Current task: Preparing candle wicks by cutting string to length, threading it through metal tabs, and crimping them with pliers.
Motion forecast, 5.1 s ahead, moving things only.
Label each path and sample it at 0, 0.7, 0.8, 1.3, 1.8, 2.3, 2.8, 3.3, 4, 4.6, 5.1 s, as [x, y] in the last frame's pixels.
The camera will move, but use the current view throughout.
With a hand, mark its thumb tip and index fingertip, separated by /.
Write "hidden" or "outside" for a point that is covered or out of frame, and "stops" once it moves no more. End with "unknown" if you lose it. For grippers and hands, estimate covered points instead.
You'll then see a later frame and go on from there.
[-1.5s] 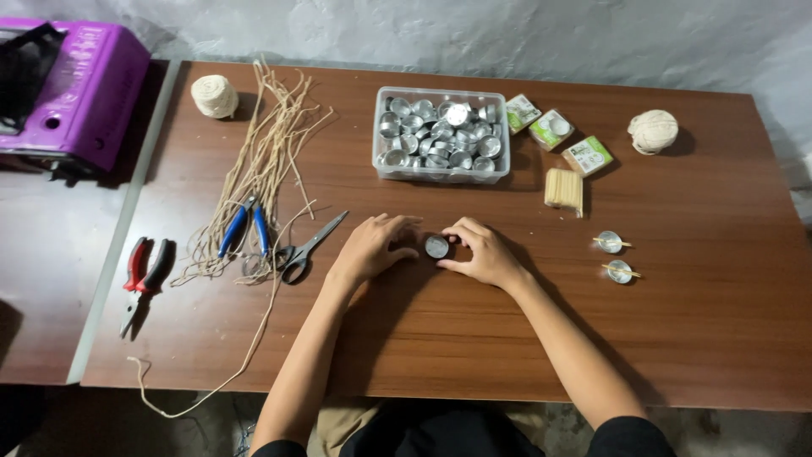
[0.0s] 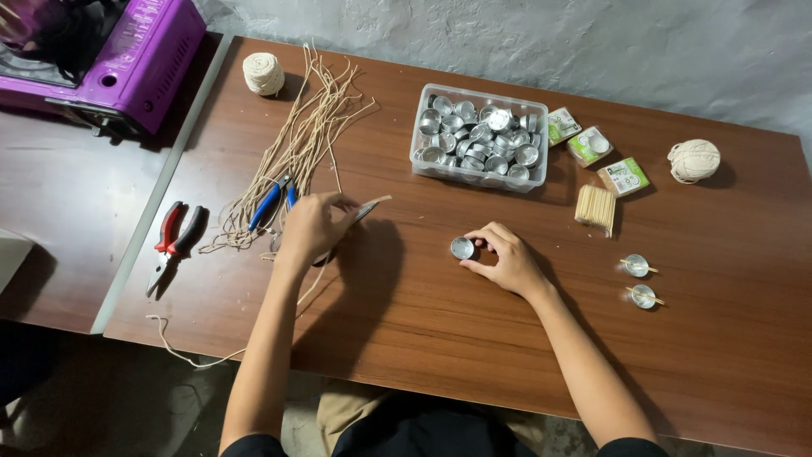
long beige string: [302, 300] [257, 347] [241, 346] [230, 352] [229, 339] [247, 353] [243, 353] [234, 359] [235, 354] [252, 340] [260, 334]
black-handled scissors: [348, 225] [348, 225] [348, 225] [332, 237] [345, 244] [381, 247] [381, 245] [393, 241] [410, 271] [435, 262] [423, 263]
left hand: [357, 217]/[356, 208] [368, 265]/[367, 260] [351, 266]/[352, 262] [321, 268]/[319, 257] [329, 267]/[327, 248] [371, 289]/[373, 266] [351, 291]/[344, 284] [338, 279]/[327, 279] [349, 246]/[352, 242] [362, 232]/[365, 222] [370, 231]/[370, 227]
right hand: [463, 262]/[465, 237] [465, 262]/[468, 237] [465, 263]/[467, 237] [465, 263]/[467, 237] [464, 263]/[467, 239] [464, 263]/[467, 238] [441, 258]/[433, 247] [386, 275]/[400, 272] [430, 287]/[426, 271] [422, 295]/[423, 279] [421, 288]/[417, 278]

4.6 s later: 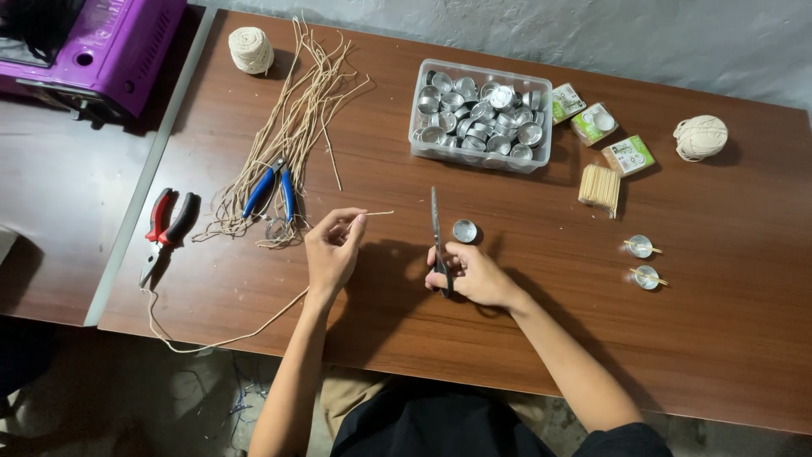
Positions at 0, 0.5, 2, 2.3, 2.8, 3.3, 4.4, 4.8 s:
long beige string: [254, 333] [262, 327] [261, 317] [261, 317] [261, 318] [261, 317] [233, 316] [217, 318]
black-handled scissors: [439, 248] [428, 249] [411, 254] [411, 254] [410, 255] [411, 254] [443, 229] [435, 243]
left hand: [364, 218]/[366, 208] [372, 217]/[372, 213] [394, 232]/[393, 226] [394, 231]/[392, 224] [398, 232]/[395, 223] [400, 232]/[397, 222] [355, 220]/[359, 214] [349, 230]/[349, 206]
right hand: [427, 281]/[427, 265] [426, 275]/[421, 265] [402, 283]/[409, 272] [401, 283]/[408, 274] [401, 283]/[404, 273] [403, 280]/[405, 271] [435, 254]/[438, 237] [447, 272]/[445, 247]

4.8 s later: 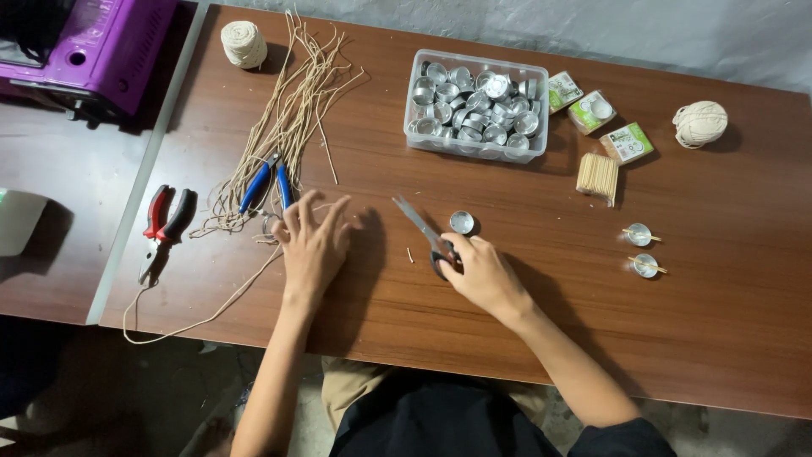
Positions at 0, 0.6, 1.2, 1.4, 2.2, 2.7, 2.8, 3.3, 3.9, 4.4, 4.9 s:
black-handled scissors: [431, 236] [412, 223] [326, 170] [339, 170] [356, 163] stops
short piece of wick string: [410, 255] [410, 255] [410, 255] [411, 257] [417, 255] [428, 248] [427, 249] stops
left hand: [345, 225]/[344, 201] [422, 240]/[423, 231] [338, 176]/[317, 181] [348, 181]/[331, 176] [368, 174]/[341, 151] [421, 255]/[415, 246] [422, 254]/[416, 246] [415, 251]/[407, 243] stops
right hand: [444, 265]/[442, 240] [427, 258]/[418, 235] [413, 271]/[417, 260] [415, 263]/[419, 259] [422, 254]/[428, 255] [431, 248]/[435, 248] [432, 248]/[434, 248] [498, 206]/[499, 215] [611, 208]/[616, 207] [614, 213]/[618, 210] [609, 216]/[612, 214]

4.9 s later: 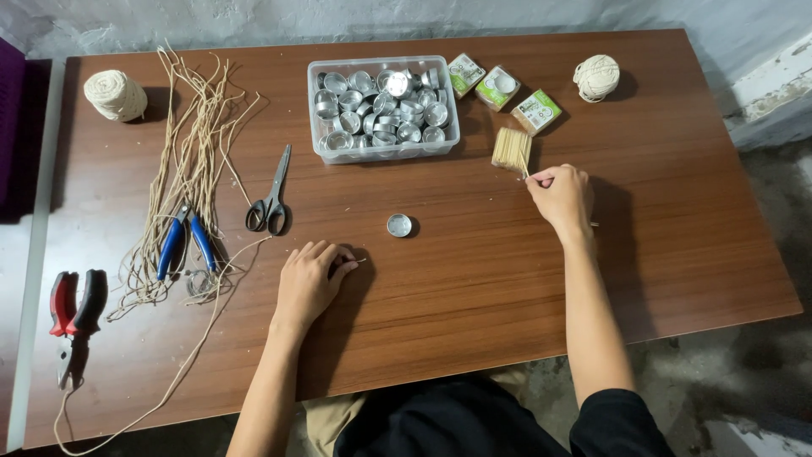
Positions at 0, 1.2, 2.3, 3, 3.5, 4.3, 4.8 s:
wooden toothpick: [524, 166] [482, 228] stops
right hand: [532, 183]/[534, 180] [536, 180]/[528, 154] [513, 176]/[519, 154] [516, 162]/[525, 137] [520, 181]/[526, 178] [523, 177]/[529, 175] [525, 176]/[529, 172]

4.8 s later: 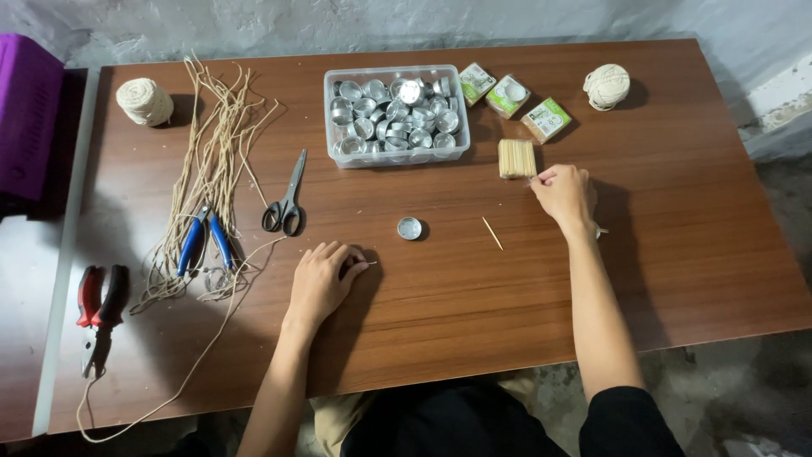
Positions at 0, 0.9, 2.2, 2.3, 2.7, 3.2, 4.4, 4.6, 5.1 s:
short piece of wick string: [372, 263] [372, 263] [372, 262] [372, 261] [372, 262] [372, 261] [408, 229] stops
wooden toothpick: [492, 232] [492, 232] [489, 228] [489, 227] [489, 228] [491, 227] [422, 227] [422, 224] [415, 232]
wooden toothpick: hidden [536, 184] [487, 225] [487, 226] [487, 227] [488, 224] [421, 229] [420, 225] [414, 233]
left hand: [366, 268]/[355, 261] [366, 266]/[357, 259] [364, 265]/[356, 258] [365, 265]/[356, 258] [365, 270]/[359, 259] [365, 267]/[356, 259] [404, 230]/[404, 232] stops
right hand: [535, 182]/[539, 178] [538, 198]/[541, 196] [496, 236]/[501, 236] [497, 235]/[499, 235] [497, 236]/[500, 238] [497, 237]/[503, 237] [430, 233]/[427, 236] [430, 229]/[428, 232] [423, 235]/[422, 238]

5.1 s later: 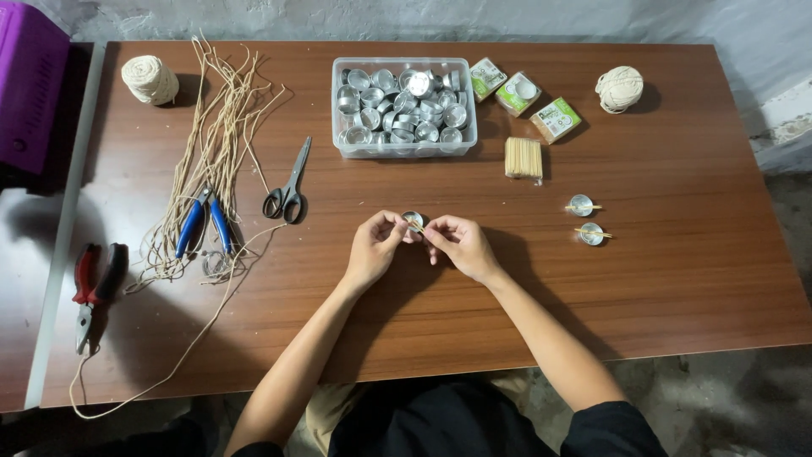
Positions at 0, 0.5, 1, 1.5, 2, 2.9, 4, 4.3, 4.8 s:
short piece of wick string: [411, 225] [414, 230] [415, 228] [414, 229] [415, 233] [420, 240] stops
left hand: [409, 222]/[410, 223] [409, 227]/[407, 227] [410, 230]/[401, 216] [412, 229]/[409, 223] [413, 235]/[411, 225] [419, 240]/[418, 234] stops

